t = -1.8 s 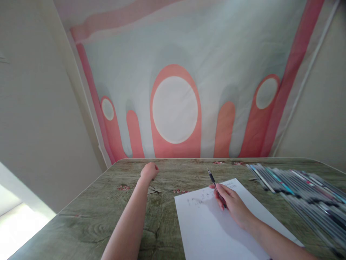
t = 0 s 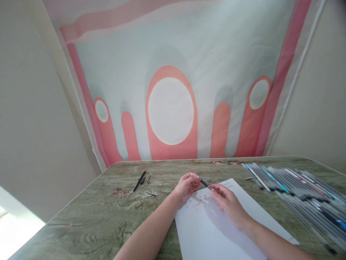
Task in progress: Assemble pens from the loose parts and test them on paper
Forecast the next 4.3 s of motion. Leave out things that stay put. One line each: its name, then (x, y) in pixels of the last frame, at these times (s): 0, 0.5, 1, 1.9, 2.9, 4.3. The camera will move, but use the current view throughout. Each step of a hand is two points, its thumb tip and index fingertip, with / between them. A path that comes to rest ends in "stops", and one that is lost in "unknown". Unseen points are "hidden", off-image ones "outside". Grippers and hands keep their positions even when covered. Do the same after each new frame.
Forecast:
clear pen with black grip: (211, 189) (212, 190) (212, 188) (211, 187) (212, 187) (239, 181)
left hand: (198, 178)/(197, 179) (198, 177)/(198, 178) (199, 177)/(200, 177) (199, 176)/(200, 178) (197, 175)/(198, 177) (211, 184)/(212, 185)
right hand: (212, 191)/(210, 190) (213, 192)/(213, 192) (214, 190)/(213, 192) (214, 188)/(214, 193) (213, 190)/(214, 197) (225, 178)/(224, 176)

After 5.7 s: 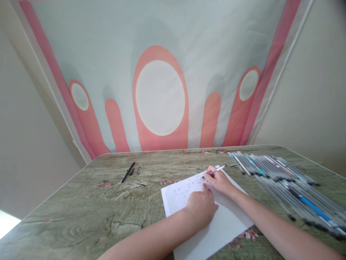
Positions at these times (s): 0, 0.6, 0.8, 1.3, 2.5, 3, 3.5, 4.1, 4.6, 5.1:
clear pen cap with black clip: (138, 169) (138, 169) (138, 169) (138, 169) (138, 169) (138, 169) (138, 169) hidden hidden (186, 170)
left hand: (218, 208)/(213, 191) (218, 207)/(210, 191) (217, 207)/(209, 190) (218, 206)/(210, 190) (217, 206)/(210, 191) (218, 207)/(210, 191) (202, 189)/(196, 187) (139, 167)/(140, 167) (149, 169)/(149, 168) (185, 175)/(186, 172)
right hand: (206, 174)/(208, 177) (205, 175)/(208, 178) (206, 174)/(209, 178) (206, 174)/(209, 177) (207, 174)/(210, 177) (209, 172)/(211, 175) (209, 171)/(209, 172) (211, 169)/(207, 170) (210, 168)/(206, 170) (209, 170)/(209, 175)

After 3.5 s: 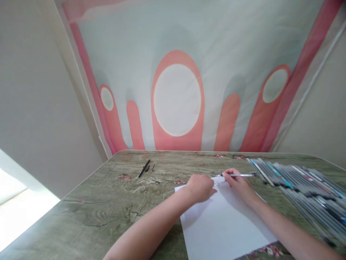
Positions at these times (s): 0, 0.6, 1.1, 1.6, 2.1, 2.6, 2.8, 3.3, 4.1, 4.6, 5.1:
clear pen with black grip: (237, 175) (236, 177) (237, 176) (236, 176) (234, 176) (232, 175) (231, 177) (232, 176) (220, 175) (219, 175) (218, 173)
clear pen cap with black clip: (154, 167) hidden hidden (201, 172) (207, 173) (211, 175) (213, 176) (217, 177) (209, 175) (206, 175) (206, 172)
left hand: (218, 193)/(211, 189) (155, 164)/(156, 164) (163, 166)/(164, 165) (200, 176)/(200, 174) (206, 178)/(207, 174) (209, 180)/(211, 176) (211, 179)/(213, 177) (217, 181)/(220, 177) (214, 180)/(212, 176) (213, 178)/(211, 178) (212, 177)/(210, 176)

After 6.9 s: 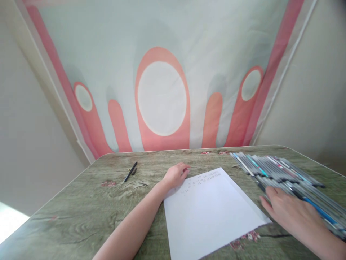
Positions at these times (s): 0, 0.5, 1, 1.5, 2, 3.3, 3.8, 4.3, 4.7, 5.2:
black pen barrel: (131, 172) (131, 172) (131, 172) (133, 169) (142, 174) (174, 175) (174, 175) (174, 175) (175, 173) (179, 173)
black pen cap: (134, 171) (134, 171) (134, 171) hidden hidden hidden hidden (171, 180) (177, 180) (185, 180)
left hand: (188, 171)/(190, 169) (172, 164)/(173, 161) (131, 169)/(129, 170) (136, 174)/(134, 173) (146, 176)/(144, 174) (172, 176)/(173, 180) (172, 176)/(173, 178) (169, 175)/(170, 176) (173, 183)/(170, 179) (176, 185)/(174, 181)
right hand: (263, 197)/(270, 199) (203, 191)/(204, 193) (199, 194)/(198, 198) (198, 194)/(198, 198) (198, 194)/(198, 198) (198, 198)/(198, 201) stops

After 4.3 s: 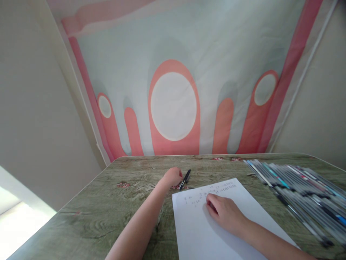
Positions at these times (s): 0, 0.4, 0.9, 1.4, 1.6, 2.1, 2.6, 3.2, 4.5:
black pen barrel: (185, 179) (186, 177) (190, 178) (192, 175) (201, 170) (216, 176) (219, 177) (219, 177) (222, 175)
black pen cap: (182, 185) (188, 185) (196, 184) stops
left hand: (180, 179)/(181, 181) (185, 188)/(181, 183) (188, 190)/(185, 185) (188, 187)/(187, 185) (195, 184)/(195, 187) (211, 190)/(209, 190) (211, 189)/(212, 189) (211, 189)/(212, 189) (213, 187)/(214, 188)
right hand: (211, 205)/(210, 208) (211, 206)/(210, 208) (212, 206)/(210, 208) (211, 206)/(210, 208) (211, 197)/(211, 201) (221, 177)/(218, 179) (251, 162)/(247, 164) (249, 162)/(245, 164) (222, 178)/(219, 180)

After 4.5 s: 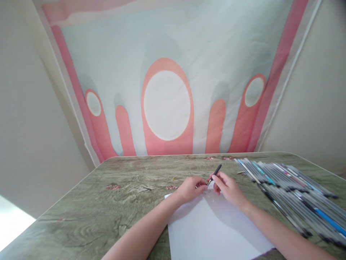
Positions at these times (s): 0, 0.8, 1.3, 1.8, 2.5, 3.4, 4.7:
black pen barrel: (214, 175) (213, 184) (213, 184) (211, 181) (207, 186) (209, 186) (210, 181)
left hand: (205, 187)/(206, 188) (176, 183)/(175, 178) (175, 173)/(174, 171) (196, 169)/(194, 169) (192, 169)/(192, 169) (197, 172)/(196, 172) (198, 172)/(199, 171)
right hand: (214, 177)/(211, 179) (212, 182)/(213, 186) (212, 182)/(211, 185) (210, 184)/(209, 186) (209, 192)/(207, 191) (210, 190)/(208, 190) (212, 183)/(212, 185)

